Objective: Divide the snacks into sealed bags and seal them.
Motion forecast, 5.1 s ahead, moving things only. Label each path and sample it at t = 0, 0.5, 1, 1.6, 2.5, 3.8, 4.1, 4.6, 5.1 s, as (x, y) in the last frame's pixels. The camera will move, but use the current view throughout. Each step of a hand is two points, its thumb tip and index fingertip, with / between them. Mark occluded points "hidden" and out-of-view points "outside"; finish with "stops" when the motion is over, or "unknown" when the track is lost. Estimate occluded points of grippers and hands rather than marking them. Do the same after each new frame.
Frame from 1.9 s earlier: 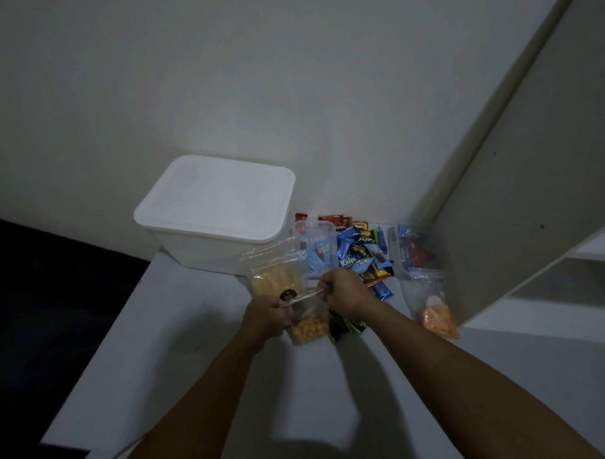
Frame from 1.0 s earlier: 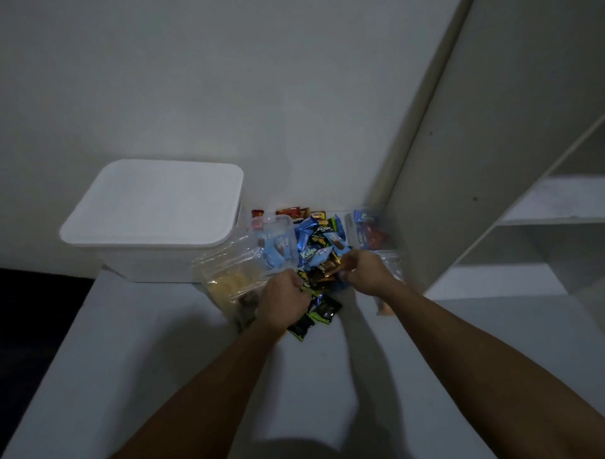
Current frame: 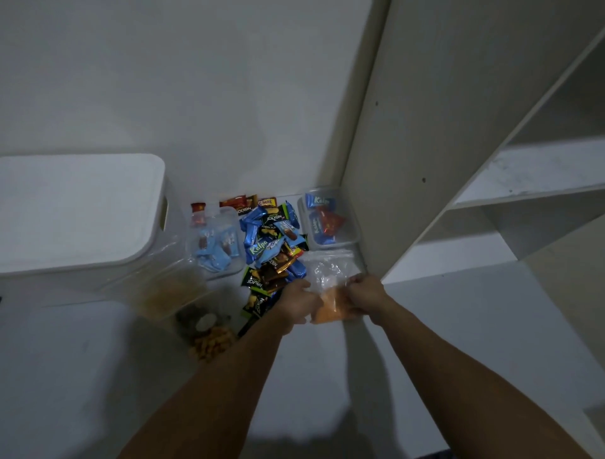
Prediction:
zip bag of orange snacks: (333, 289) (275, 315) (234, 364) (216, 395) (210, 396) (205, 390) (212, 385) (241, 388) (223, 381)
left hand: (317, 307)/(317, 287) (264, 294)/(265, 285) (229, 324)/(208, 313) (217, 360)/(217, 353) (216, 357)/(218, 358) (202, 356)/(196, 355) (206, 342)/(189, 362) (231, 369)/(231, 368) (210, 377)/(209, 362)
right hand: (343, 296)/(342, 297) (297, 308)/(302, 301) (272, 328)/(269, 323) (251, 365)/(251, 356) (231, 363)/(229, 371) (240, 368)/(245, 364) (239, 362)/(241, 358) (253, 362)/(253, 375) (224, 347)/(237, 363)

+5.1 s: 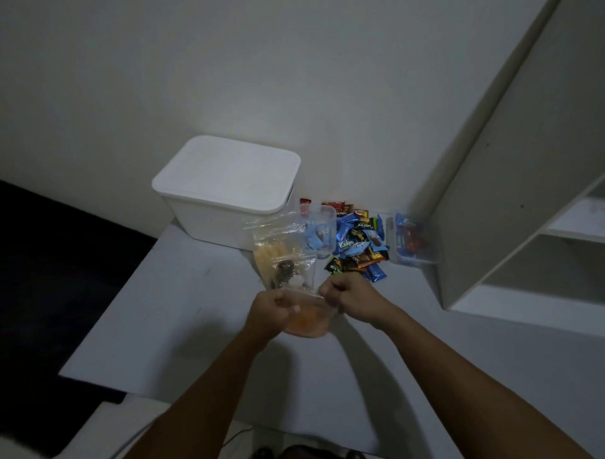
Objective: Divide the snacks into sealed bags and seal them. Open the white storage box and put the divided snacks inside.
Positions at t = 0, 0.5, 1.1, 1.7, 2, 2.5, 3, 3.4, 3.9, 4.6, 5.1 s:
zip bag of orange snacks: (308, 315) (297, 309) (311, 305) stops
white box lid: (229, 173) (229, 173) (229, 173) (233, 176) (237, 178) (232, 163) (196, 161) (153, 233) (166, 295) (175, 292) (175, 292)
left hand: (299, 310)/(300, 299) (287, 305)/(291, 302) (292, 292)/(291, 296) (177, 188)/(174, 194) (159, 183)/(161, 189) (153, 159)/(148, 159) (111, 139)/(118, 152) (62, 201)/(67, 224) (112, 269)/(100, 286) (154, 262)/(143, 267) (242, 232)/(241, 218)
right hand: (319, 287)/(325, 303) (310, 282)/(310, 287) (325, 272)/(320, 266) (285, 190)/(291, 190) (276, 187)/(282, 185) (275, 168)/(278, 165) (240, 184)/(250, 166) (205, 227)/(214, 232) (217, 305)/(231, 300) (234, 280)/(240, 281) (289, 226)/(298, 217)

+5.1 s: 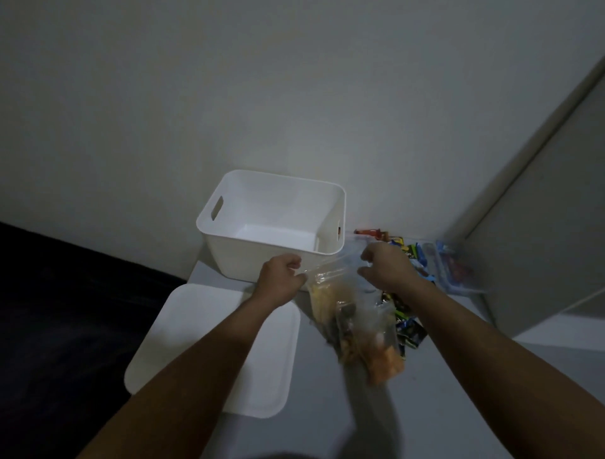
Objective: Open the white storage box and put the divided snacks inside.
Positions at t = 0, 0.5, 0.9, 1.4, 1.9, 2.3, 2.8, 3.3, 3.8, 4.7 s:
zip bag of golden crackers: (354, 339) (354, 339) (354, 339) (354, 339) (354, 339) (354, 339) (354, 339) (351, 338) (327, 235) (294, 250)
zip bag of orange snacks: (379, 348) (379, 348) (379, 348) (379, 348) (379, 348) (379, 348) (379, 348) (384, 348) (370, 210) (318, 246)
zip bag of yellow chips: (330, 292) (334, 296) (318, 272) (290, 189) (298, 223) (300, 245) (296, 234) stops
zip bag of dark snacks: (347, 308) (353, 301) (365, 270) (337, 200) (318, 221) (321, 230) (326, 240) (326, 240) hidden hidden
left hand: (306, 277)/(298, 260) (334, 276)/(333, 276) (326, 229)/(322, 234) (298, 137)/(297, 148) (298, 189)/(301, 197) (312, 205)/(311, 216) (331, 296)/(325, 304) (348, 313)/(338, 312) (313, 201)/(311, 205) (302, 238)/(302, 245)
right hand: (358, 267)/(363, 256) (363, 282)/(357, 272) (392, 240)/(387, 239) (370, 155)/(364, 137) (329, 202)/(325, 199) (340, 200)/(337, 196) (375, 294)/(367, 286) (401, 322)/(392, 321) (398, 190)/(399, 180) (319, 235)/(322, 235)

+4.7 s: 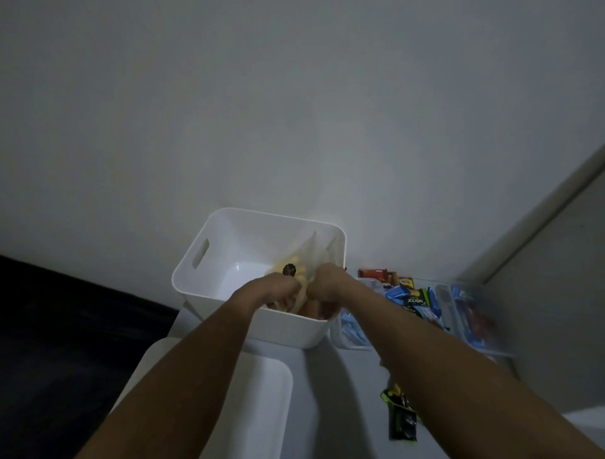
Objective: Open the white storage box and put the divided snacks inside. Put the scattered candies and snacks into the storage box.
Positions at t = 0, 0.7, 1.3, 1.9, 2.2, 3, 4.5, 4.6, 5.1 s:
zip bag of golden crackers: (286, 303) (298, 304) (300, 303) (301, 301) hidden hidden hidden hidden hidden
zip bag of yellow chips: (291, 265) (299, 280) (308, 274) (318, 267) (315, 269) (309, 275) stops
clear container of red and blue candies: (475, 319) (475, 319) (475, 319) (475, 319) (475, 319) (475, 319) (367, 306) (376, 305) (389, 227)
clear container of light blue candies: (352, 327) (352, 327) (352, 327) (352, 327) (352, 327) (352, 327) (352, 327) (378, 337) (391, 268)
left hand: (294, 294)/(294, 303) (304, 262)/(289, 272) unknown
right hand: (313, 293)/(318, 290) (331, 273)/(336, 262) (335, 270)/(338, 253) (370, 274)/(374, 271) (408, 305)/(405, 310) (499, 344)/(502, 341) (390, 325)/(385, 321) (399, 326)/(395, 324) (422, 242)/(416, 248)

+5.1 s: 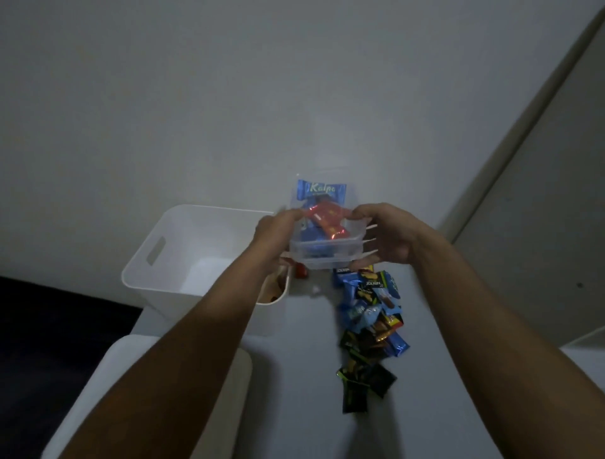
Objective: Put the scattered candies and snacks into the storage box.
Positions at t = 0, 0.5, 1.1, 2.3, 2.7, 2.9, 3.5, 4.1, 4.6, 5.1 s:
clear container of red and blue candies: (324, 212) (207, 229) (204, 275) (195, 271) stops
clear container of light blue candies: (326, 251) (201, 259) (208, 290) hidden (218, 280) stops
handful of brown and gold snack packets: (382, 329) (382, 329) (382, 329) (382, 329) (382, 329) (382, 329) (362, 349) (360, 353) (351, 344) (340, 308)
handful of black and green snack packets: (364, 377) (364, 377) (364, 377) (364, 377) (364, 377) (364, 377) (380, 360) (392, 346) (394, 324) (383, 293)
left hand: (306, 210)/(300, 220) (182, 227)/(180, 234) (171, 245)/(171, 242) (298, 242)/(306, 239) (364, 333)/(355, 303) (386, 394)/(360, 320) (369, 398)/(350, 352) (365, 385)/(365, 348) (346, 354)/(354, 339) (339, 314)/(345, 302)
right hand: (346, 223)/(347, 230) (215, 240)/(223, 242) (208, 287)/(208, 287) (332, 257)/(330, 259) (390, 313)/(389, 308) (388, 348)/(382, 314) (389, 354)/(376, 325) (393, 357)/(386, 330) (399, 334)/(391, 317) (388, 311)/(385, 294)

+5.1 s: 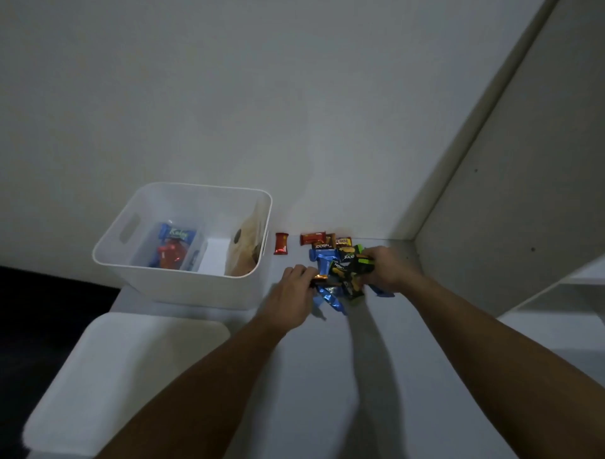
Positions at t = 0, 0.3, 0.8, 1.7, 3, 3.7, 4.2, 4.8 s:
handful of brown and gold snack packets: (315, 281) (311, 270) (261, 202) (218, 245) stops
handful of black and green snack packets: (357, 266) (351, 251) (298, 200) (211, 268) stops
handful of blue and brown candies: hidden hidden (291, 288) (291, 288) (299, 282) (308, 286) (327, 287) (329, 264)
handful of red, green and blue snack packets: hidden (357, 282) (357, 282) hidden (363, 276) (363, 276) (362, 284) (358, 264)
left hand: (312, 285)/(318, 274) (310, 278)/(311, 263) (259, 208)/(258, 202) (191, 200)/(203, 221) (324, 310)/(301, 268) (308, 298)/(311, 276) (325, 303)/(329, 275) (326, 273)/(323, 255)
right hand: (359, 281)/(357, 266) (351, 264)/(348, 253) (287, 214)/(292, 203) (237, 210)/(239, 214) (349, 291)/(369, 261) (352, 291)/(357, 270) (359, 292)/(356, 280) (360, 273)/(358, 262)

